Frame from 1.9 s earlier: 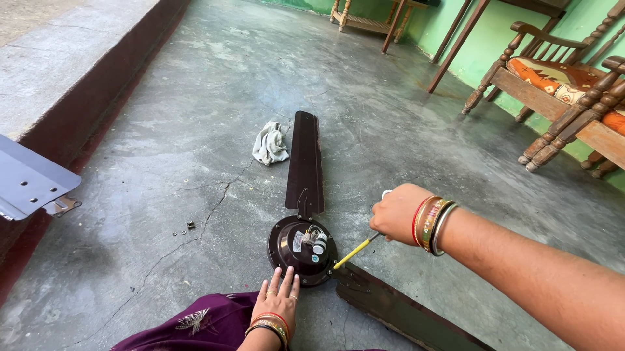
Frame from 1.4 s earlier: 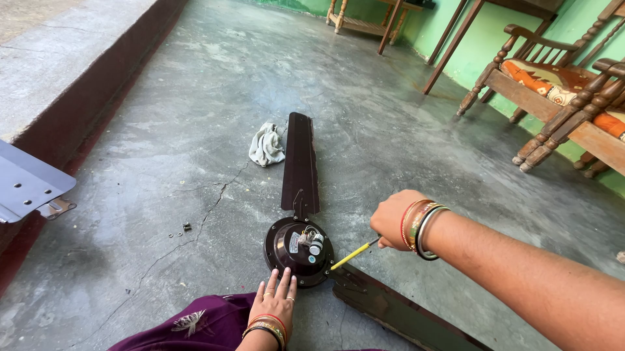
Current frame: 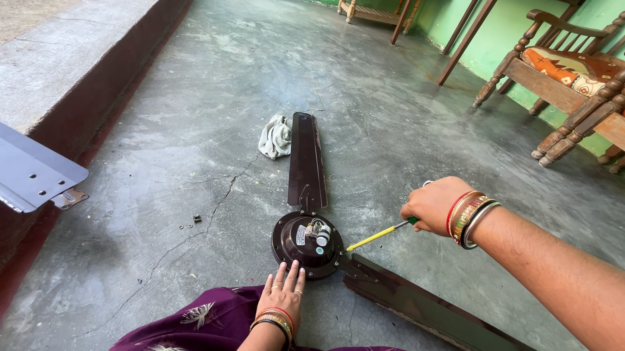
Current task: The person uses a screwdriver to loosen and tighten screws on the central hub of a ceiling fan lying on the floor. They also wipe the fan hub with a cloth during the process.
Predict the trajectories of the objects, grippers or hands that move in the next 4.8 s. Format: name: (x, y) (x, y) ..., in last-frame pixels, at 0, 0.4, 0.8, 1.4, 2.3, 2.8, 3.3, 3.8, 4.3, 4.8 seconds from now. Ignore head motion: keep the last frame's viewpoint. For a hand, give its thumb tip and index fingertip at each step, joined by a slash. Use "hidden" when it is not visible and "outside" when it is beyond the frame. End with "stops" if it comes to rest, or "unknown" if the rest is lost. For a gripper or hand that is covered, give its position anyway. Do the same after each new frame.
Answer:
screwdriver with green handle and yellow shaft: (393, 228) (390, 231) (387, 226) (384, 226) (381, 220) stops
right hand: (417, 231)/(413, 221) (426, 216)/(403, 207) (415, 222)/(408, 211) (414, 218)/(388, 199) (396, 208)/(398, 194) (415, 202)/(399, 190) (411, 199)/(403, 189) (410, 199)/(410, 186) (398, 192)/(400, 190) (410, 195)/(405, 182)

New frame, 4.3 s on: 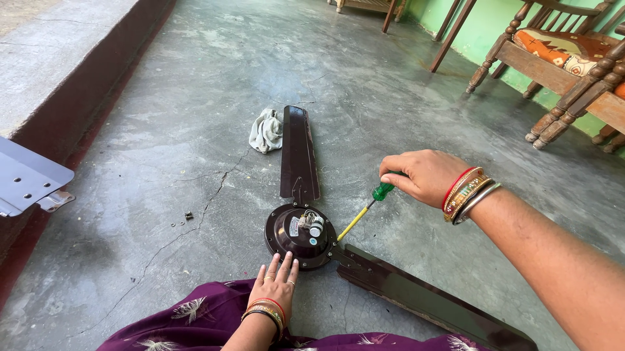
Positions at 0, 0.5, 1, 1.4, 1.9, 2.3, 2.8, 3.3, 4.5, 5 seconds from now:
screwdriver with green handle and yellow shaft: (368, 208) (367, 207) (367, 209) (368, 208) (366, 207) (364, 207) (369, 192) (375, 182) (370, 188) (377, 178)
left hand: (281, 298)/(295, 260) (281, 297)/(295, 261) (281, 297)/(295, 260) (281, 297)/(294, 260) (281, 297)/(294, 261) (286, 296)/(295, 261) (367, 202)/(357, 183) (379, 191)/(368, 183) (386, 192)/(374, 179) (398, 182)/(379, 169)
right hand: (384, 179)/(386, 178) (396, 182)/(391, 169) (379, 185)/(404, 183) (374, 186)/(373, 165) (394, 188)/(387, 174) (375, 189)/(388, 183) (361, 181)/(387, 184) (379, 186)/(379, 189) (366, 205)/(364, 199) (366, 203)/(364, 193)

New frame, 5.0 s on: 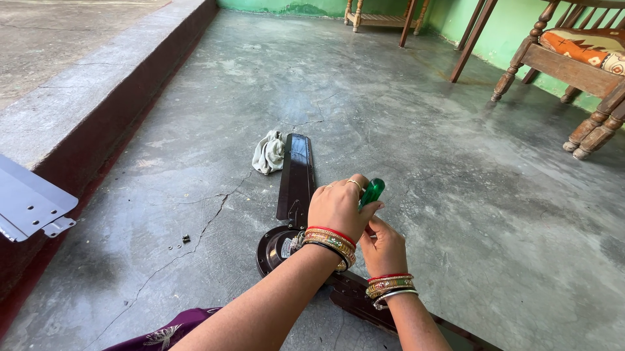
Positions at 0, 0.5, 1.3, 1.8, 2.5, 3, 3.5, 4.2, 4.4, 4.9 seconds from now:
screwdriver with green handle and yellow shaft: (365, 200) (369, 193) (381, 206) (382, 228) (381, 236) (376, 230) (365, 227) (376, 208) (375, 198) (370, 175)
dark brown ceiling fan: (284, 252) (284, 252) (284, 252) (284, 252) (289, 257) (289, 259) (289, 250) (270, 250) stops
left hand: (383, 204)/(364, 191) (372, 198)/(366, 180) (394, 215)/(386, 199) (341, 235)/(326, 210) (280, 326)/(273, 277) (281, 328)/(274, 280) (301, 273)/(297, 262) (369, 208)/(371, 190) (376, 201)/(374, 182) (378, 179)/(363, 175)
right hand: (358, 225)/(356, 216) (355, 231)/(353, 225) (363, 227)/(371, 213) (386, 225)/(388, 214) (389, 229)/(396, 215) (384, 220)/(393, 208) (371, 217)/(379, 203) (369, 215)/(381, 196) (365, 211)/(376, 196) (359, 207)/(373, 175)

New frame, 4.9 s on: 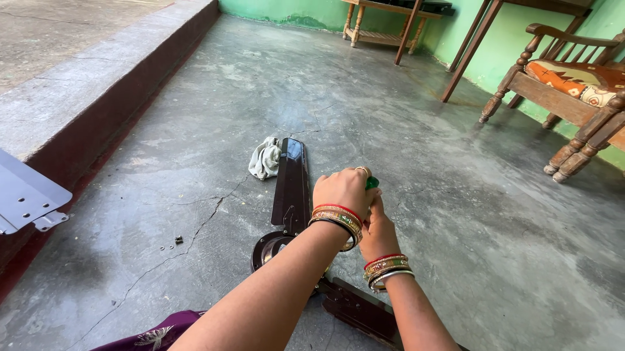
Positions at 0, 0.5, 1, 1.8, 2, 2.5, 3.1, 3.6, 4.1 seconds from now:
screwdriver with green handle and yellow shaft: (370, 185) (374, 185) (367, 195) (359, 234) (362, 234) (367, 239) (371, 245) (371, 246) (373, 241)
dark brown ceiling fan: (274, 254) (274, 254) (274, 254) (287, 266) stops
left hand: (378, 190)/(364, 185) (375, 190)/(369, 179) (373, 200)/(356, 148) (283, 305)/(263, 259) (284, 301)/(264, 260) stops
right hand: (357, 217)/(372, 186) (380, 210)/(396, 169) (373, 202)/(371, 181) (383, 213)/(380, 216) (385, 213)/(386, 216) (391, 230)/(395, 223) (394, 241)/(404, 235) (394, 243)/(399, 234) (396, 236)/(402, 226)

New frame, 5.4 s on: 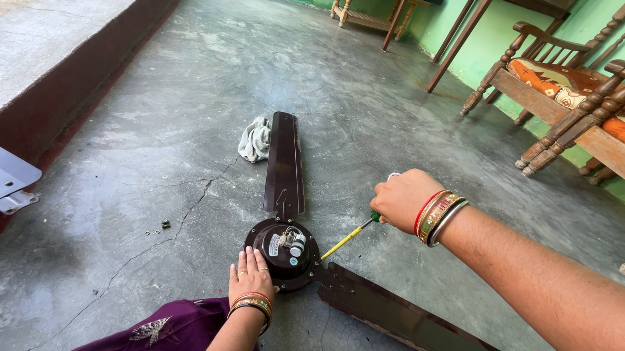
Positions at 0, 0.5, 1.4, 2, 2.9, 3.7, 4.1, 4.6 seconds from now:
screwdriver with green handle and yellow shaft: (361, 227) (360, 230) (355, 231) (358, 229) (364, 229) (372, 243) (368, 246) (364, 242)
right hand: (382, 223)/(388, 212) (380, 219)/(388, 216) (375, 215)/(380, 214) (376, 226)/(384, 212) (384, 230)/(399, 218) (401, 231)/(387, 231) (395, 233)/(384, 235) (394, 229)/(382, 229)

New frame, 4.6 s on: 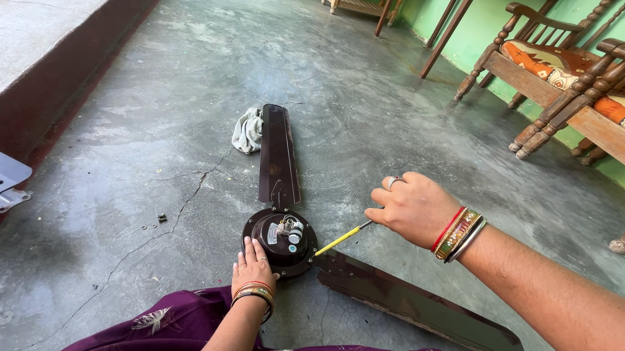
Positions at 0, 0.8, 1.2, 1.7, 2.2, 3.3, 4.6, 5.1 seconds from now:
screwdriver with green handle and yellow shaft: (360, 227) (354, 230) (353, 230) (347, 232) (340, 234) (344, 228) (396, 241) (390, 246)
right hand: (389, 213)/(377, 214) (375, 217)/(374, 218) (375, 217)/(372, 216) (366, 218)/(373, 218) (357, 222)/(365, 221) (360, 216)/(363, 215) (418, 252)/(426, 244) (398, 265)/(396, 265)

